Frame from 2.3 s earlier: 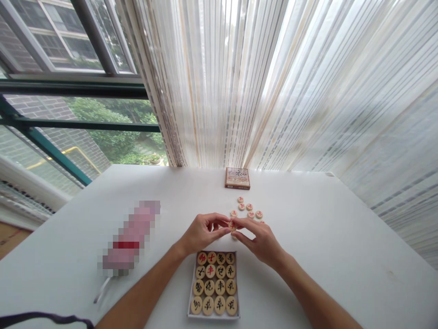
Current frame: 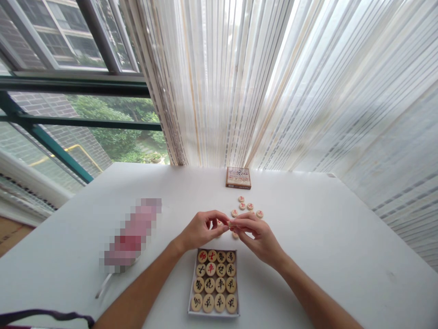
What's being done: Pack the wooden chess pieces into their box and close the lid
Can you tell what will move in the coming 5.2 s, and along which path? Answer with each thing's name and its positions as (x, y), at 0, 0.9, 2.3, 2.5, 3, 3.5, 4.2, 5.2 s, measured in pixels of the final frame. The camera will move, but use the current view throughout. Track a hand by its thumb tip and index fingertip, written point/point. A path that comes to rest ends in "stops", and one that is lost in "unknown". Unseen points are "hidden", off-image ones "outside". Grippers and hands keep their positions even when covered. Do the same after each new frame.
round wooden chess piece with red character: (231, 224) (231, 226) (220, 280) (219, 283) stops
round wooden chess piece with red character: hidden hidden (264, 234) (264, 234) (264, 234) (264, 234) (264, 234) (231, 230)
left hand: (229, 227)/(230, 223) (230, 230)/(232, 222) (222, 220)/(222, 221) (221, 219)/(222, 221) (221, 219)/(222, 221) (222, 220)/(222, 222) (222, 219)/(222, 222) (230, 234)/(229, 232)
right hand: (237, 230)/(229, 222) (236, 229)/(234, 225) (219, 282)/(220, 278) (217, 285)/(219, 283) (216, 285)/(221, 285) (249, 225)/(249, 228) (265, 234)/(273, 235) (233, 236)/(228, 228)

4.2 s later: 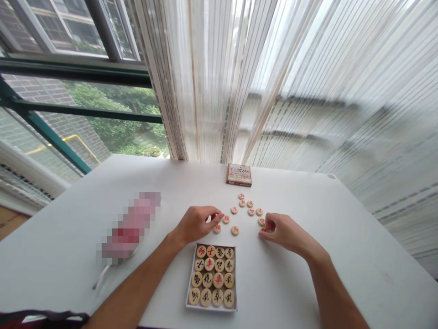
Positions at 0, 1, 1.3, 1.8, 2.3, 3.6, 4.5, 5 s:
round wooden chess piece with red character: (263, 231) (230, 226) (232, 226) stops
left hand: (222, 216)/(222, 219) (230, 230)/(228, 228) (230, 225)/(228, 222) (230, 230)/(230, 221) (230, 231)/(230, 220) (228, 227)/(233, 219) stops
right hand: (264, 232)/(272, 233) (233, 232)/(228, 225) (234, 231)/(229, 222) stops

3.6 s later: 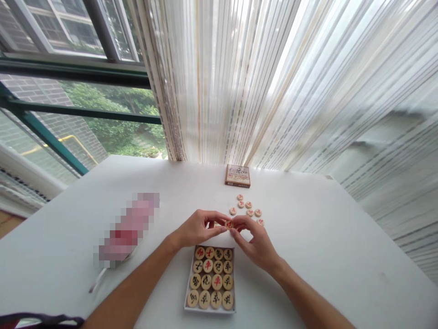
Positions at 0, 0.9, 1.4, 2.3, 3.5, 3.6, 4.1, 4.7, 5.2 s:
round wooden chess piece with red character: (229, 225) (229, 223) (230, 224) (230, 224) (220, 257) (219, 258) (219, 264) stops
left hand: (227, 229)/(232, 220) (228, 229)/(229, 220) (227, 228)/(231, 220) (228, 227)/(230, 220) (220, 217)/(222, 216) stops
right hand: (233, 230)/(231, 224) (233, 229)/(230, 221) (232, 231)/(231, 222) (233, 228)/(231, 219) (220, 258)/(220, 260) (220, 259)/(220, 260) (219, 260)/(220, 261) (222, 253)/(223, 256) (261, 207)/(259, 211)

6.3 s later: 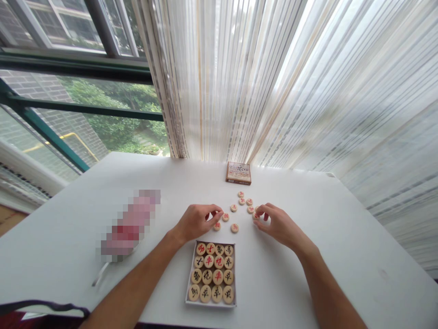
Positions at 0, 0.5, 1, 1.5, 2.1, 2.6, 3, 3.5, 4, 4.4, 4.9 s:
round wooden chess piece with red character: (256, 217) (252, 220) (250, 222) (250, 222) (235, 224) (231, 224) (230, 222) (226, 214) (228, 216) (229, 218) (229, 220)
left hand: (220, 215)/(222, 214) (220, 215)/(222, 215) (221, 215)/(222, 214) (221, 215)/(222, 215) (229, 226)/(230, 219) (230, 224)/(231, 220) (231, 231)/(233, 219) (228, 220)/(230, 210) (229, 221)/(233, 211) (229, 223)/(231, 213) (229, 228)/(232, 217)
right hand: (258, 222)/(258, 220) (254, 222)/(254, 221) (251, 226)/(250, 224) (251, 225)/(250, 225) (238, 230)/(237, 225) (234, 231)/(231, 226) (234, 230)/(233, 224) (237, 226)/(233, 214) (237, 226)/(231, 217) stops

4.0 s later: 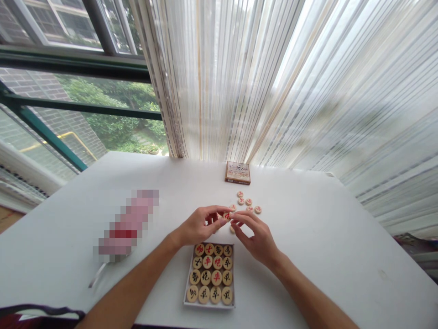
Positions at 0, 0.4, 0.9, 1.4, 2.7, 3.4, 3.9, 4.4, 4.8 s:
round wooden chess piece with red character: (227, 216) (228, 218) (228, 220) (226, 217) (225, 217) (203, 282) (204, 277) stops
left hand: (228, 221)/(232, 211) (228, 223)/(230, 214) (228, 228)/(231, 217) (227, 224)/(228, 213) (226, 223)/(227, 214) (198, 292)/(205, 278) (200, 289)/(206, 271) (203, 285)/(206, 281) (202, 277)/(205, 272)
right hand: (236, 226)/(230, 217) (236, 227)/(228, 221) (236, 226)/(230, 220) (236, 225)/(231, 217) (238, 223)/(232, 218) (239, 220)/(233, 216) (244, 219)/(237, 215) (260, 203)/(255, 200) (267, 199)/(262, 196)

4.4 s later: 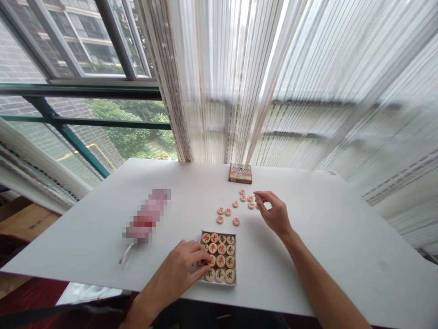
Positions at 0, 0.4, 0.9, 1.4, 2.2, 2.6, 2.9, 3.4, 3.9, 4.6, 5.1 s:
round wooden chess piece with red character: (259, 205) (259, 205) (259, 205) (259, 205) (259, 206) (248, 205) (233, 213) (234, 213) (233, 211) (233, 211) (233, 218)
left hand: (209, 266)/(211, 263) (208, 257)/(210, 254) (230, 189)/(230, 193) (222, 200)/(222, 201) (220, 203)/(221, 205) (225, 207)/(226, 207) (233, 215)/(233, 210) (232, 213)/(233, 210) (231, 215)/(233, 209) (231, 214)/(233, 212) (229, 210)/(229, 210)
right hand: (258, 198)/(254, 195) (264, 194)/(260, 192) (260, 200)/(259, 198) (240, 217)/(239, 216) (259, 207)/(260, 207) (249, 209)/(248, 205) (235, 219)/(233, 215) (235, 218)/(233, 212) (235, 217)/(233, 209) (235, 216)/(233, 210) (236, 219)/(230, 218)

